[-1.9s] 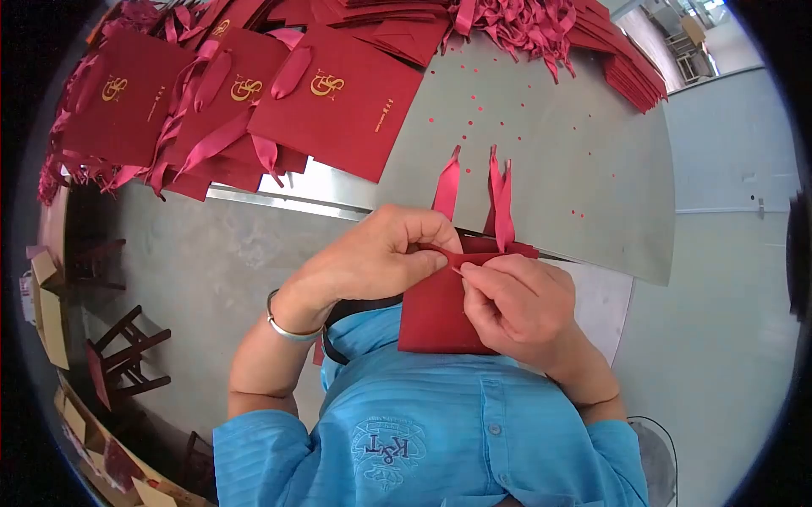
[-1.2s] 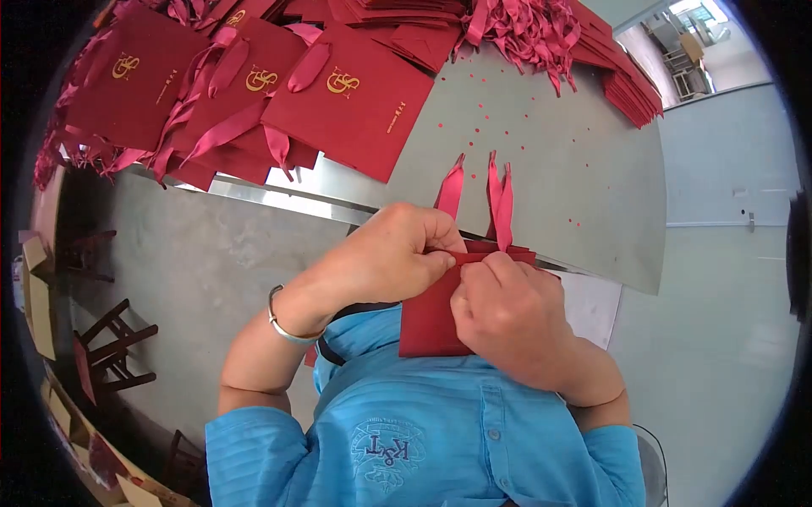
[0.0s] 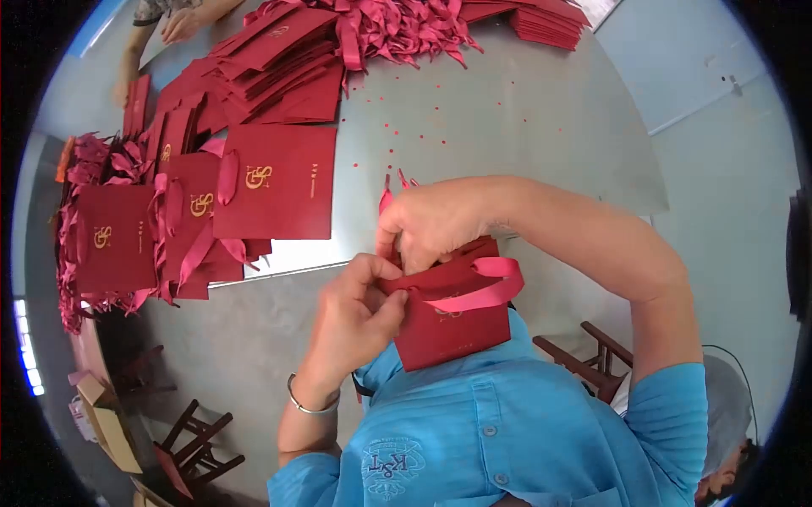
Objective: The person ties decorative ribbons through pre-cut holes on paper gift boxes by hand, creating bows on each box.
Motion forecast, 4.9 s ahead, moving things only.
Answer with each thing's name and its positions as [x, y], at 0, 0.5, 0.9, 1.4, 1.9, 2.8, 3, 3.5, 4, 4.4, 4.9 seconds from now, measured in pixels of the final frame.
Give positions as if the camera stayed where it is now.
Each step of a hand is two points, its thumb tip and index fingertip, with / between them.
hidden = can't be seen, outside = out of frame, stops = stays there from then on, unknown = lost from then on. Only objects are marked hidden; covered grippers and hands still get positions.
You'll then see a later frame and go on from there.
red paper gift bag with gold logo: [453, 313] [452, 314] [453, 313] [449, 307] [443, 300] [278, 229] [61, 219] [120, 236] stops
pink satin ribbon: [485, 295] [477, 315] [446, 296] [433, 276] [428, 266] [210, 204] hidden [79, 235] stops
left hand: [397, 294]/[394, 279] [398, 297]/[395, 283] [396, 302]/[397, 287] [393, 295]/[395, 270] [373, 301]/[345, 282] [173, 246]/[166, 225] unknown
right hand: [417, 274]/[391, 265] [415, 280]/[392, 264] [388, 212]/[386, 198] [391, 171]/[396, 162] [470, 234]/[470, 221] [509, 193]/[503, 188] [511, 189]/[507, 186] [512, 188]/[510, 187] [511, 188]/[507, 189] [499, 105]/[496, 95] [530, 17]/[549, 4]

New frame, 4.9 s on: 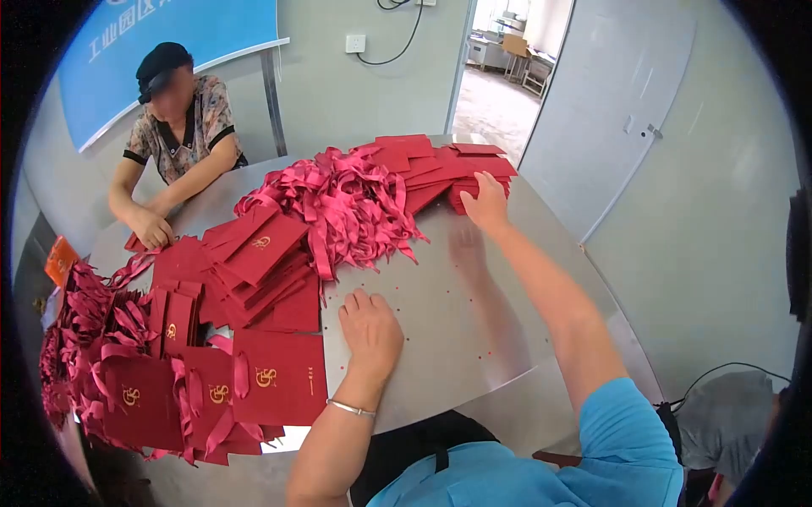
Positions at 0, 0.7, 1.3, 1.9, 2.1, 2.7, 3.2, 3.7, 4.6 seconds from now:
red paper gift bag with gold logo: hidden hidden hidden [422, 166] [429, 158] [417, 257] [416, 287] [424, 290] [433, 365]
left hand: [386, 312]/[376, 307] [387, 312]/[375, 303] [387, 315]/[376, 305] [387, 309]/[376, 296] [389, 312]/[377, 298] [377, 280]/[354, 263] [385, 288]/[390, 278] [394, 295]/[386, 262] [402, 329]/[398, 324]
right hand: [463, 193]/[477, 173] [398, 161]/[410, 153] [408, 157]/[419, 150] [413, 152]/[418, 151] [431, 160]/[435, 155] [435, 282]/[438, 277] [444, 274]/[447, 241] [445, 281]/[453, 259] [452, 331]/[466, 319]

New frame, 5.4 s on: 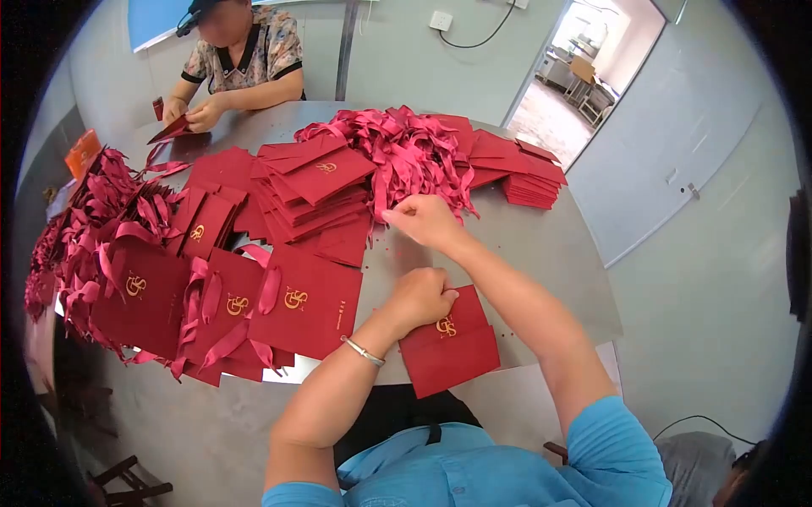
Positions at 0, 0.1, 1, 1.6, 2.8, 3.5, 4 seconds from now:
red paper gift bag with gold logo: [448, 342] [448, 343] [449, 342] [449, 345] [472, 394] [461, 421] [458, 422]
pink satin ribbon: [382, 200] [379, 196] [477, 255] [460, 255] [475, 308] [467, 324] [467, 329]
left hand: [454, 293]/[442, 292] [454, 294]/[442, 293] [455, 295]/[444, 293] [452, 301]/[447, 300] [482, 368]/[485, 359] [455, 398]/[460, 395] [453, 396]/[462, 389]
right hand: [388, 218]/[397, 219] [377, 213]/[388, 218] [553, 259]/[549, 259] [507, 280]/[502, 276] [517, 327]/[510, 332] [484, 366]/[476, 368] [471, 373]/[469, 371]

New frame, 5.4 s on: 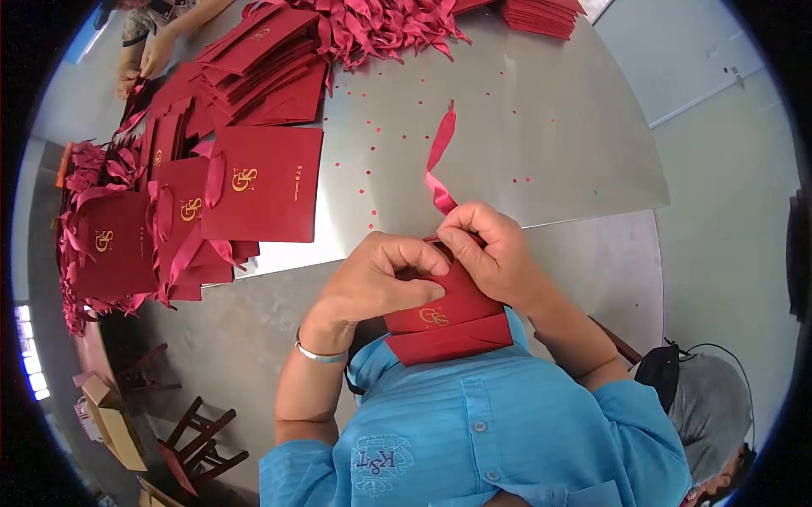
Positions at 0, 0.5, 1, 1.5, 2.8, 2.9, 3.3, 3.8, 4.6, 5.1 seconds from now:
pink satin ribbon: [435, 169] [453, 180] [452, 174] [452, 172] [459, 174] [458, 175] [458, 176] [464, 174] [467, 178] [508, 282]
left hand: [437, 293]/[443, 278] [438, 286]/[439, 281] [436, 294]/[439, 287] [437, 292]/[439, 291] [436, 282]/[430, 273] [434, 283]/[429, 271] [426, 283]/[434, 272] [432, 270]/[440, 259] [434, 269]/[448, 255] [449, 283]/[438, 254]
right hand: [446, 232]/[448, 230] [483, 246]/[486, 237] [450, 249]/[460, 241] [449, 250]/[459, 240] [461, 273]/[463, 273] [463, 271]/[460, 272] [468, 271]/[459, 271] [466, 276]/[462, 271] [465, 266]/[460, 261] [464, 249]/[451, 238]

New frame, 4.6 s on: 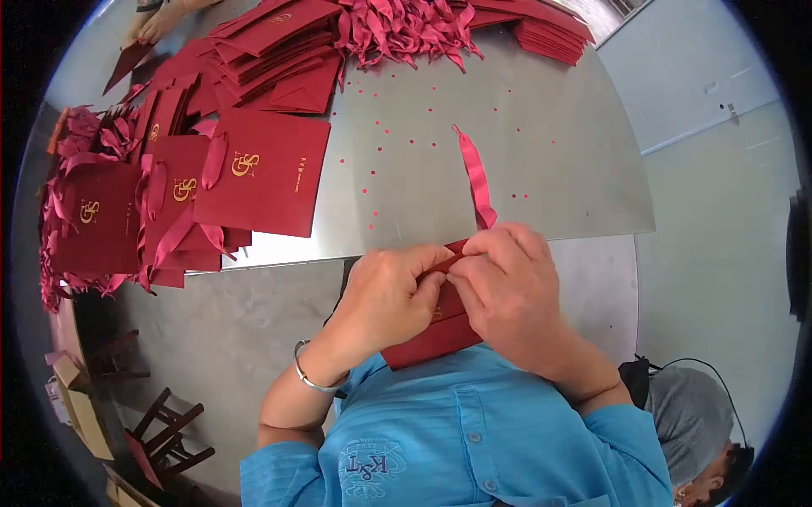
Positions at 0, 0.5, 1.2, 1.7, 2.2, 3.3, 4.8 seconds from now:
red paper gift bag with gold logo: [441, 314] [458, 317] [464, 309] [443, 304] [441, 305] [437, 304] [431, 302]
pink satin ribbon: [478, 188] [507, 290] [507, 271] [493, 270] [498, 260] [495, 178] [474, 276]
left hand: [435, 274]/[450, 261] [449, 288]/[443, 258] [454, 283]/[454, 265] [434, 267]/[431, 246] [433, 260]/[441, 248] [432, 259]/[440, 254] [418, 257]/[427, 245]
right hand: [468, 273]/[465, 267] [467, 256]/[456, 245] [443, 209]/[434, 209] [490, 181]/[488, 172] [509, 239]/[506, 255] [526, 113]/[501, 111] [460, 227]/[444, 225]

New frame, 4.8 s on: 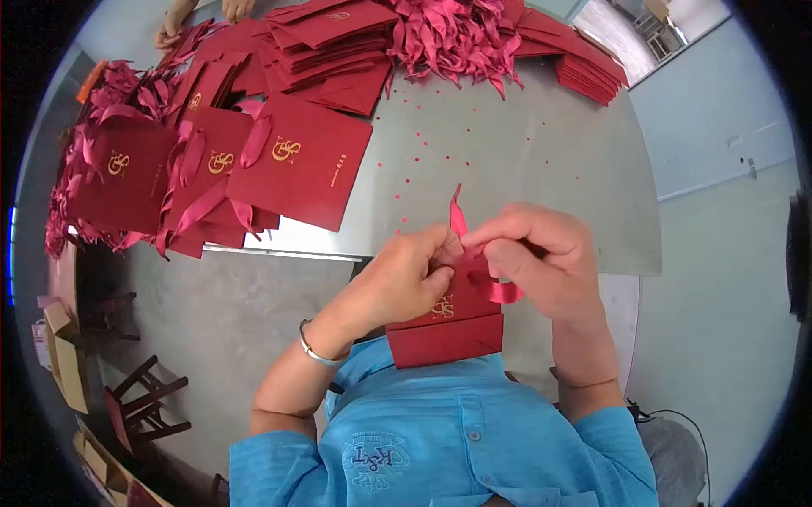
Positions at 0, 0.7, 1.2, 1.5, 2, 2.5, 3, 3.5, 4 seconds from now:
red paper gift bag with gold logo: [447, 312] [426, 303] [427, 310] [433, 324] [415, 315] [445, 337] stops
pink satin ribbon: [500, 290] [464, 257] [458, 251] [440, 250] [431, 261] [456, 254] [454, 250] stops
left hand: [441, 268]/[452, 258] [401, 286]/[414, 272] [396, 311]/[405, 295] [398, 301]/[413, 281] [392, 301]/[407, 288] [398, 309]/[419, 287] [401, 303]/[412, 277] stops
right hand: [494, 244]/[478, 240] [458, 273]/[457, 267] [460, 267]/[460, 261] [452, 277]/[450, 270] [443, 291]/[444, 285] [469, 279]/[467, 275] [470, 276]/[468, 269] [461, 277]/[459, 273] [463, 274]/[462, 267]

